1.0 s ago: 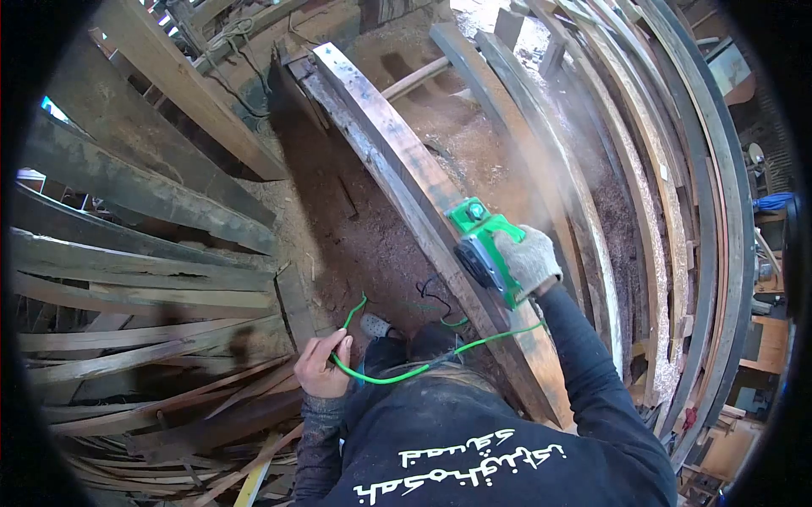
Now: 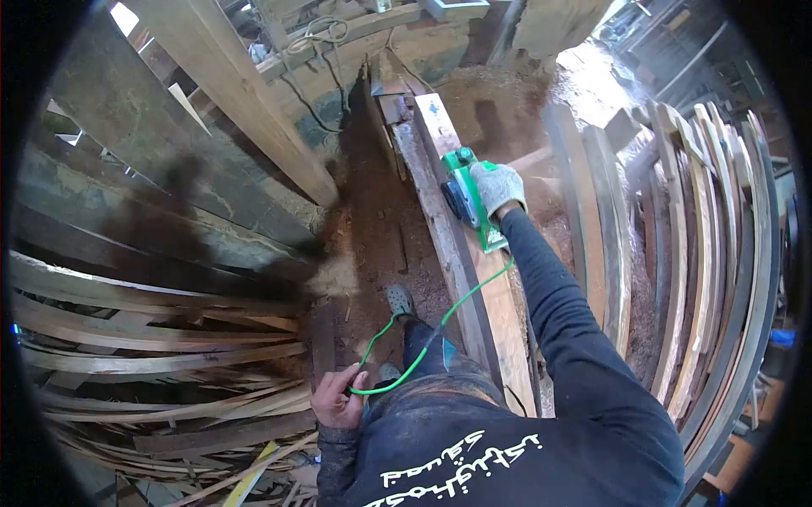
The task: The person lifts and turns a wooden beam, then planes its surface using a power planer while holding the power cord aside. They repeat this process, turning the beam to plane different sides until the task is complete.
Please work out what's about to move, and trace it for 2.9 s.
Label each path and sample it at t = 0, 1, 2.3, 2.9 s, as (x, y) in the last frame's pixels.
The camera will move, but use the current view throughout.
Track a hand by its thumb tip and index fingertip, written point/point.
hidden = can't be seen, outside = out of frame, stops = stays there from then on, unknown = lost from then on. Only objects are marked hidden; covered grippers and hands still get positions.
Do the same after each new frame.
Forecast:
green power planer: (473, 199) (437, 96) outside outside
green power cord: (416, 363) (413, 270) outside hidden
curved light wooden beam: (488, 264) (488, 264) (488, 264) (540, 497)
left hand: (362, 378)/(355, 367) (394, 320)/(387, 299) outside/(456, 499) outside/(535, 499)
right hand: (474, 170)/(479, 177) (442, 74)/(441, 68) outside outside

